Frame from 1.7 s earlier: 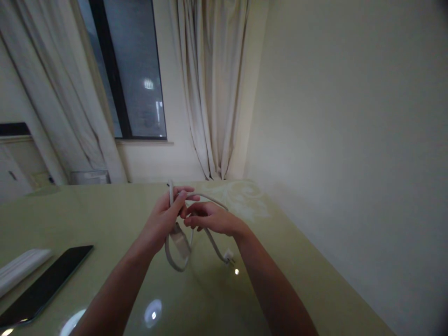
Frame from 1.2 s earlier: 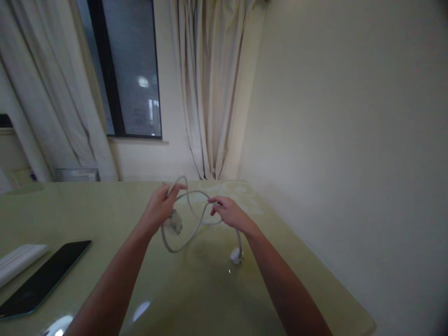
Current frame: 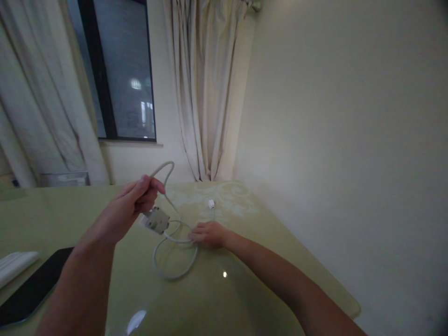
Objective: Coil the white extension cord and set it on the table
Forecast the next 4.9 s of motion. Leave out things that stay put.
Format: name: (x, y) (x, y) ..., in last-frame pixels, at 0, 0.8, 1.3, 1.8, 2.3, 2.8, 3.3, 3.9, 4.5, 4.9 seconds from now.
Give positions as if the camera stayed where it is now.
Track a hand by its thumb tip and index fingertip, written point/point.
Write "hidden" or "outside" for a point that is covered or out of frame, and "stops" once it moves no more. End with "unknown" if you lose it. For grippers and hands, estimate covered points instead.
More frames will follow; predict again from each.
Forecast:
white extension cord: (172, 228) (169, 234) (201, 203) (182, 193) (181, 198) (198, 203) (190, 205) (184, 215) (200, 220) (187, 221)
left hand: (151, 177)/(163, 191) (127, 172)/(123, 200) (165, 176)/(166, 183) (192, 175)/(185, 184) (160, 175)/(152, 187) (189, 203)/(184, 215) (149, 166)/(149, 177) (167, 168)/(166, 173) (208, 196)/(201, 205) (178, 190)/(176, 197)
right hand: (195, 243)/(192, 242) (176, 206)/(178, 206) (209, 173)/(205, 176) (187, 178)/(189, 177) (208, 186)/(214, 190) (218, 151)/(217, 158) (215, 180)/(218, 184) (207, 220)/(206, 223) (197, 195)/(193, 189) (218, 181)/(218, 179)

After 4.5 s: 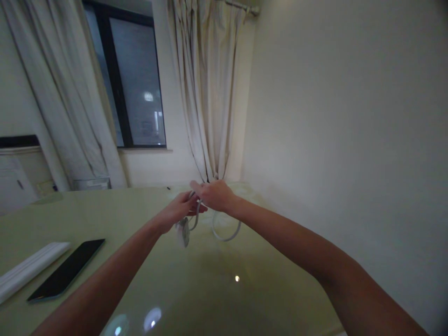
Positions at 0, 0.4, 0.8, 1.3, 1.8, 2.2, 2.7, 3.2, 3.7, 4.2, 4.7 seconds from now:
white extension cord: (199, 217) (188, 218) (183, 219) (183, 210) (190, 211) (191, 204) (194, 205) (202, 211) (204, 194) (197, 186) (211, 197)
left hand: (206, 195)/(200, 203) (179, 190)/(178, 196) (167, 197)/(168, 205) (176, 196)/(175, 209) (159, 187)/(149, 207) (153, 173)/(152, 202) (161, 175)/(163, 195) (182, 191)/(182, 203) (188, 218)/(187, 224) (172, 206)/(195, 197) (196, 205)/(205, 204)
right hand: (197, 194)/(194, 189) (218, 181)/(218, 179) (216, 172)/(226, 175) (215, 171)/(228, 170) (205, 166)/(210, 180) (200, 154)/(195, 174) (192, 167)/(206, 181) (201, 169)/(212, 181) (194, 156)/(205, 166) (209, 154)/(212, 168) (214, 171)/(220, 186)

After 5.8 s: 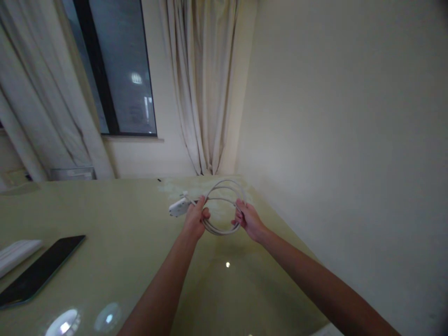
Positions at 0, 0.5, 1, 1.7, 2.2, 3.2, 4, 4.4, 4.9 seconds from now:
white extension cord: (214, 207) (221, 211) (228, 211) (239, 206) (236, 204) stops
left hand: (206, 193)/(202, 200) (215, 202)/(211, 203) (223, 202)/(223, 202) (233, 205)/(229, 200) (232, 210)/(228, 204) (210, 238)/(209, 230) (210, 242)/(207, 251) (213, 247)/(210, 255) (214, 252)/(212, 259)
right hand: (236, 198)/(237, 207) (222, 208)/(229, 193) (237, 204)/(242, 206) (249, 200)/(252, 201) (242, 197)/(239, 198) (235, 206)/(242, 194) (205, 246)/(204, 241) (234, 208)/(238, 196) (229, 215)/(234, 209)

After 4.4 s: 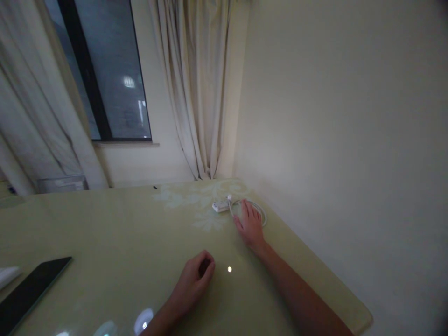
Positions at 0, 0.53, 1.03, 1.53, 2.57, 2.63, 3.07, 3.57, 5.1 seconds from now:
white extension cord: (240, 209) (240, 209) (241, 215) (240, 215) (194, 195) (195, 194) (173, 198) (146, 207) (197, 186)
left hand: (216, 262)/(212, 271) (216, 268)/(214, 276) (217, 269)/(215, 277) (217, 266)/(215, 274) (186, 203)/(185, 209) (182, 200)/(182, 202) (153, 196)/(144, 195) (93, 205)/(85, 213) unknown
right hand: (235, 216)/(239, 202) (231, 222)/(235, 215) (233, 224)/(235, 223) (233, 219)/(234, 220) (221, 167)/(213, 181) (218, 167)/(212, 180) (198, 181)/(199, 197) (181, 199)/(177, 216) (215, 172)/(211, 183)

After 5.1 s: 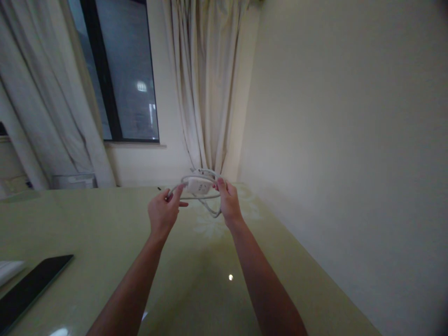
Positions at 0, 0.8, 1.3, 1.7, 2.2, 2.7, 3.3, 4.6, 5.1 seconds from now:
white extension cord: (199, 190) (199, 200) (203, 197) (204, 196) (211, 188) (206, 189) (209, 187) (210, 201) (209, 195)
right hand: (220, 177)/(214, 188) (207, 184)/(205, 193) (225, 176)/(219, 188) (229, 173)/(222, 186) (245, 171)/(238, 181) (234, 169)/(229, 181) (245, 169)/(235, 176) (242, 171)/(240, 176) (248, 170)/(243, 173)

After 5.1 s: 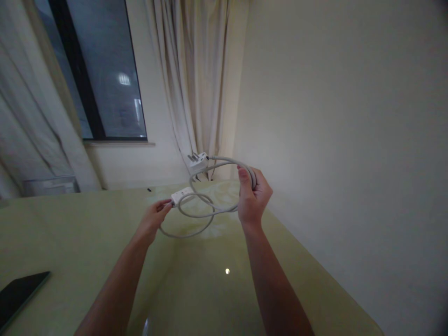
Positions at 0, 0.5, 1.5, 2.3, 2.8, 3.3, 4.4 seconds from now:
white extension cord: (203, 196) (201, 184) (197, 204) (200, 220) (201, 220) (198, 202) (191, 212)
left hand: (175, 204)/(172, 202) (140, 189)/(139, 195) (175, 200)/(175, 202) (187, 192)/(181, 191) (137, 183)/(142, 188) (164, 207)/(160, 215) (120, 172)/(143, 172)
right hand: (244, 168)/(238, 171) (266, 166)/(255, 168) (243, 165)/(234, 170) (246, 168)/(237, 175) (270, 168)/(264, 173) (242, 168)/(235, 174) (244, 167)/(230, 170)

